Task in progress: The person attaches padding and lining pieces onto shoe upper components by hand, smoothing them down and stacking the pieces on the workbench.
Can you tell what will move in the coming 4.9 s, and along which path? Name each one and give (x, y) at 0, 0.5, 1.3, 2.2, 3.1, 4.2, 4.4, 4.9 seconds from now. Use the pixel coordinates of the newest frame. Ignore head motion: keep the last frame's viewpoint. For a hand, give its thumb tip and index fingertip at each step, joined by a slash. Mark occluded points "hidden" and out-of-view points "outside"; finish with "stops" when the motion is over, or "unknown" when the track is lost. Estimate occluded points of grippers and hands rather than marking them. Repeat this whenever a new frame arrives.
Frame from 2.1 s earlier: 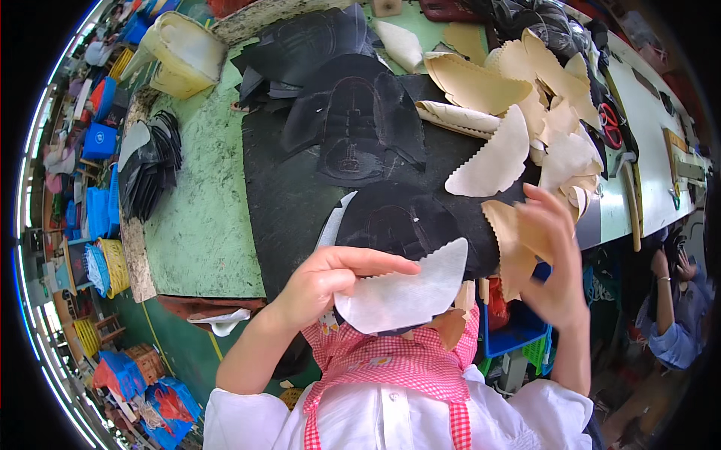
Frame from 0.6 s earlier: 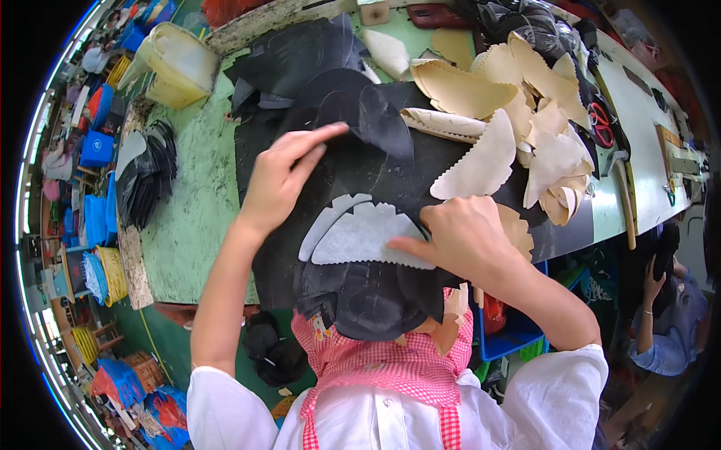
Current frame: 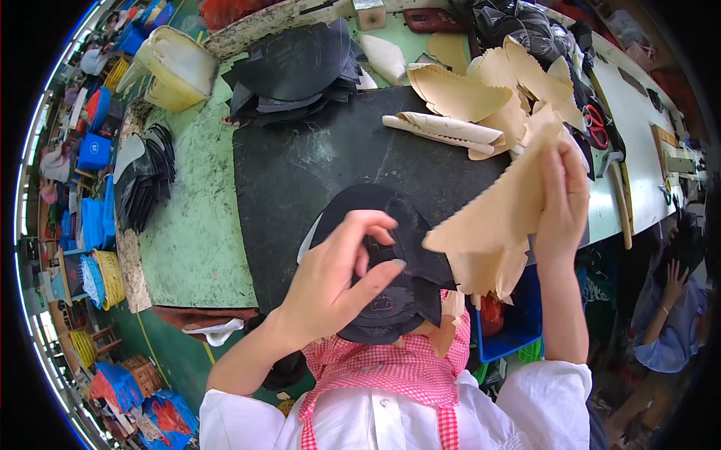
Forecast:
white serrated lining piece: (501, 205) (377, 198) (411, 233) (388, 287) (377, 331) (376, 240) (379, 229) (373, 230)
black shoe upper: (381, 259) (369, 279) stops
tan backing paper: (501, 205) (377, 198) (442, 268) (483, 271) (448, 342) hidden hidden hidden
left hand: (398, 264)/(387, 233) (363, 235)/(356, 266) (416, 291)/(408, 288) (345, 285)/(345, 264) (341, 329)/(372, 301) (314, 242)/(342, 241) (340, 232)/(335, 243) (325, 245)/(300, 216)
right hand: (551, 149)/(539, 147) (515, 234)/(517, 226) (463, 274)/(453, 263) (524, 224)/(518, 234) (445, 305)/(436, 264) (424, 248)/(434, 253) (419, 230)/(433, 237) (420, 233)/(450, 226)

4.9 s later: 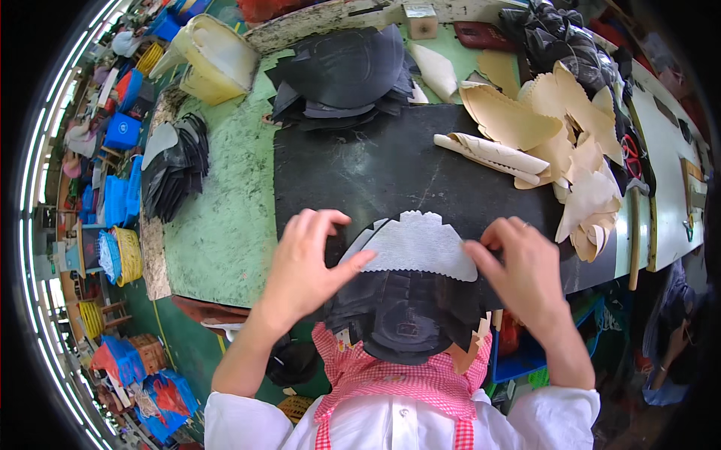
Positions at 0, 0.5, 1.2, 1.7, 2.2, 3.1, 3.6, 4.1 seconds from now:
white serrated lining piece: (415, 247) (380, 295) (188, 257) stops
stack of black shoe uppers: hidden (391, 330) (225, 260) stops
black shoe upper: (406, 297) (387, 332) (212, 258) stops
black shoe upper: (341, 67) (341, 67) (345, 86) (388, 134) (352, 275) (409, 277) stops
black shoe upper: hidden hidden hidden (400, 182) (380, 138) stops
white serrated lining piece: hidden hidden hidden hidden hidden (489, 209) (460, 158) (462, 202)
white serrated lining piece: hidden hidden hidden hidden hidden hidden (577, 158) (463, 208)
curled bundle of lining pieces: (492, 156) (492, 156) (492, 156) (492, 156) (492, 156) (512, 197) (577, 158) (463, 208)
left hand: (365, 257)/(342, 225) (373, 311)/(358, 280) (347, 137)/(348, 104) (367, 184)/(376, 163) (272, 190)/(268, 187) (460, 214)/(455, 225) (426, 180)/(407, 194) (425, 219)/(408, 259)
right hand: (459, 256)/(489, 251) (403, 310)/(401, 275) (368, 135)/(375, 153) (409, 199)/(410, 207) (477, 163)/(487, 143) (491, 223)/(488, 187) (577, 170)/(587, 119) (488, 230)/(480, 222)

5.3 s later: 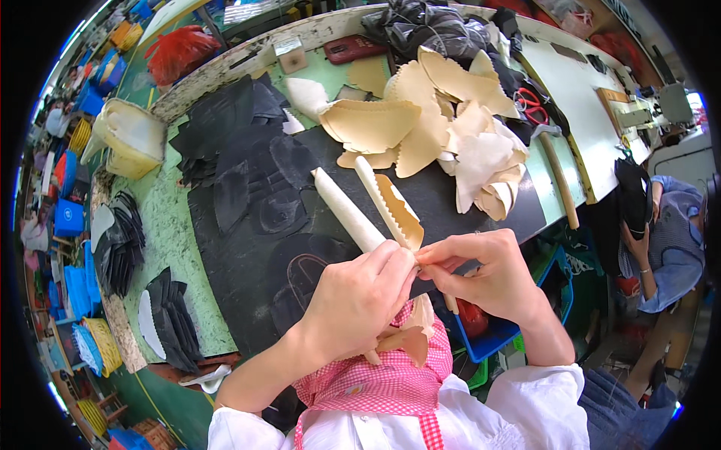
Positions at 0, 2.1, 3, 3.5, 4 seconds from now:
white serrated lining piece: (390, 206) (333, 314) (308, 268) stops
left hand: (412, 280)/(402, 264) (268, 322)/(320, 304) (290, 279)/(281, 273) (366, 319)/(325, 255) (289, 315)/(297, 285)
right hand: (433, 272)/(423, 260) (372, 297)/(377, 285) (322, 245)/(330, 227) (347, 236)/(350, 216) (380, 266)/(355, 256)

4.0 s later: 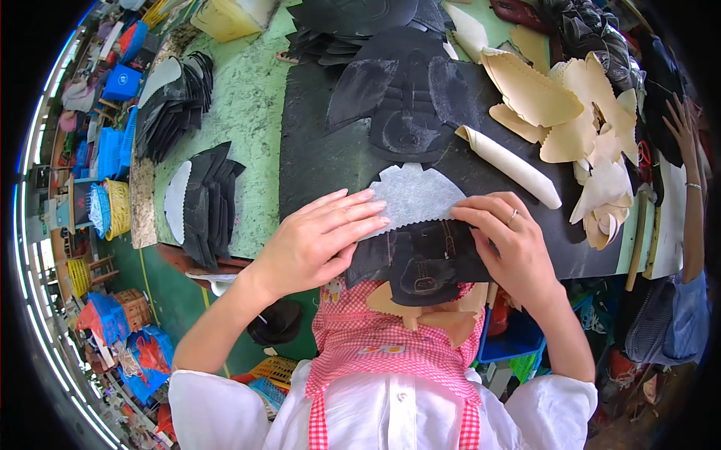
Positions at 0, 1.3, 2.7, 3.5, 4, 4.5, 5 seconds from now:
black shoe upper: (406, 96) (403, 86) (414, 235) stops
white serrated lining piece: (509, 166) (497, 151) (528, 124) (520, 119) (475, 129) (473, 139) (480, 240)
curled bundle of lining pieces: (509, 166) (497, 151) (548, 138) (586, 122) stops
tan backing paper: hidden hidden (521, 148) (501, 153) (484, 157) (488, 154) (521, 239)
left hand: (357, 244)/(385, 215) (386, 139)/(406, 114) (502, 178)/(491, 186) (473, 162)/(458, 178) (470, 198)/(462, 202) (497, 237)/(476, 230) (425, 261)/(467, 250)
right hand: (478, 233)/(463, 212) (522, 183)/(522, 146) (548, 152)/(562, 118) (514, 188)/(515, 157) (487, 213)/(483, 198) (493, 240)/(489, 226) (565, 209)/(555, 217)

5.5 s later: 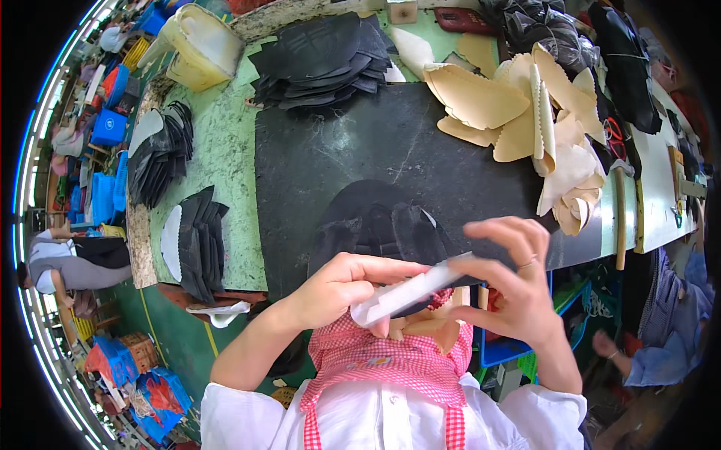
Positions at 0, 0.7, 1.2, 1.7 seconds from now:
white serrated lining piece: (408, 292) (377, 212) (374, 220) (382, 214)
left hand: (374, 297)/(424, 265) (352, 208)/(343, 215) (356, 222)/(331, 233) (403, 285)/(399, 212)
right hand: (464, 303)/(472, 269) (407, 204)/(428, 200) (403, 209)/(416, 197) (436, 225)/(449, 205)

